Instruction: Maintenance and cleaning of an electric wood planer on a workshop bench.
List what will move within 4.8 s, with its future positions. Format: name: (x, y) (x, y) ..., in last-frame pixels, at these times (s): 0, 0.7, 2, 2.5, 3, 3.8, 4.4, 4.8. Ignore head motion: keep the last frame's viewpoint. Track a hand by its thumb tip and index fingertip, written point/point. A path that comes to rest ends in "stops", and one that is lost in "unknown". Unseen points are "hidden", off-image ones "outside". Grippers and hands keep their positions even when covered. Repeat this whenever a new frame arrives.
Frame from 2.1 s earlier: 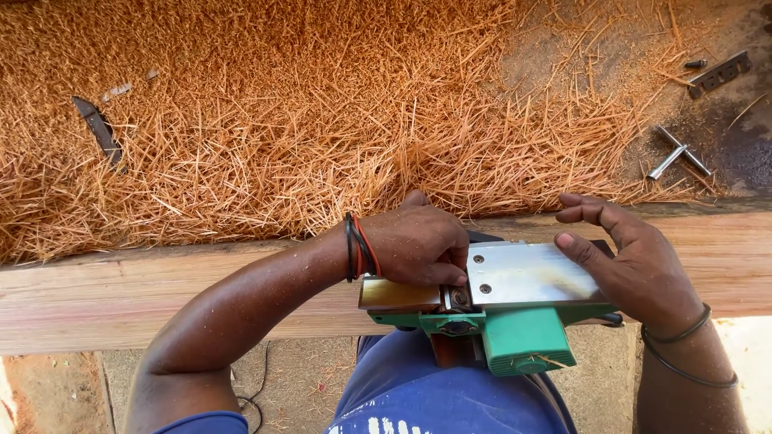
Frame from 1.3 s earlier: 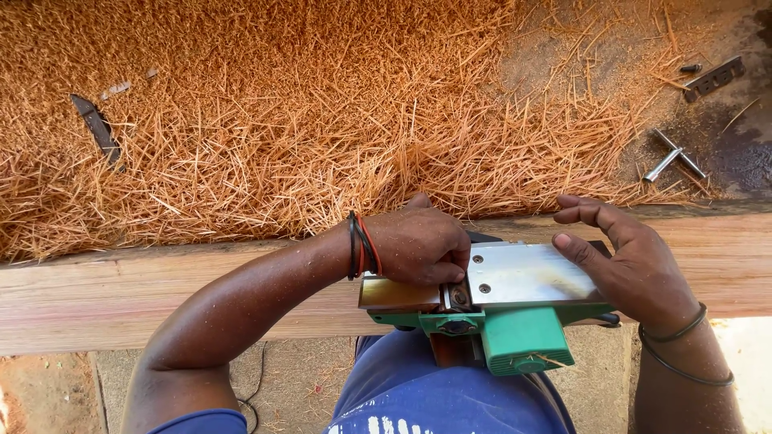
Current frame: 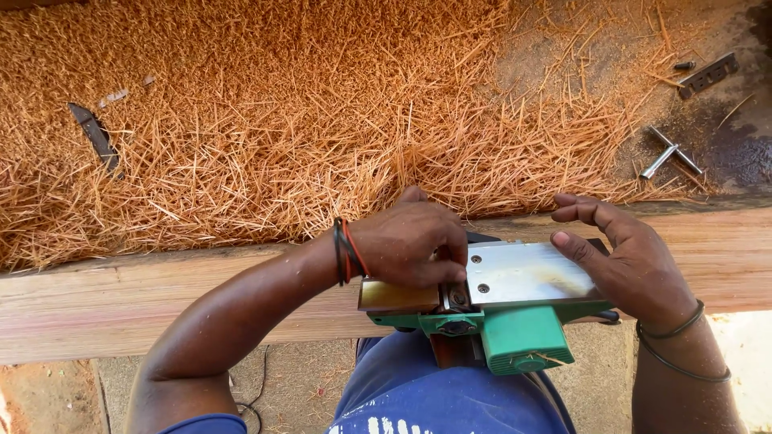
slotted metal planer blade: (707, 75) (707, 75) (669, 84) (661, 140) outside outside outside outside
left hand: (458, 282)/(454, 273) (459, 303)/(451, 296) (216, 386)/(208, 374) unknown
right hand: (556, 238)/(556, 220) (556, 238)/(556, 219) (628, 104)/(723, 56) (657, 139)/(680, 131) outside outside outside outside

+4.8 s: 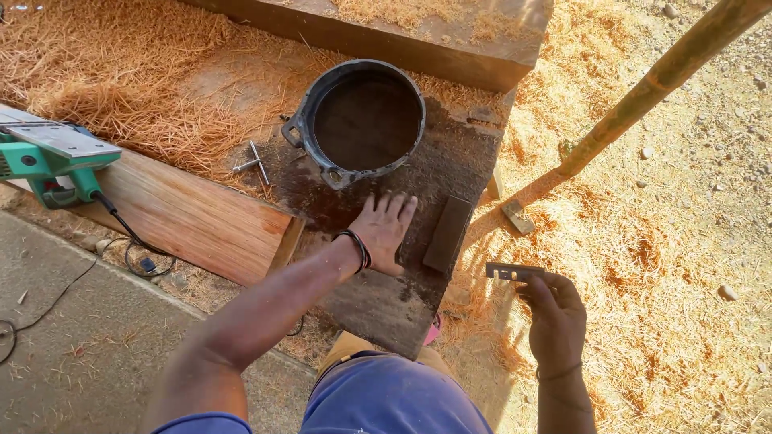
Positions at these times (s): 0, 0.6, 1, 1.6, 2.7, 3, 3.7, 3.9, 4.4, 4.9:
slotted metal planer blade: (515, 272) (436, 315) (354, 286) (369, 124) (352, 124) (373, 143) (456, 233) (453, 228) (454, 232) (452, 218)
short dark sharpening stone: (410, 228) (373, 225) stops
left hand: (388, 272)/(406, 198) (422, 317)/(421, 309) (338, 294)/(338, 286) (243, 226)/(235, 193) (256, 233)/(245, 216) (256, 234)/(246, 217) (262, 235)/(253, 218) stops
right hand: (538, 282)/(535, 276) (464, 320)/(427, 289) (371, 303)/(352, 272) (358, 142)/(382, 115) (352, 148)/(354, 112) (363, 161)/(369, 137) (445, 242)/(465, 229) (441, 236)/(461, 227) (441, 247)/(458, 240) (442, 222)/(460, 217)

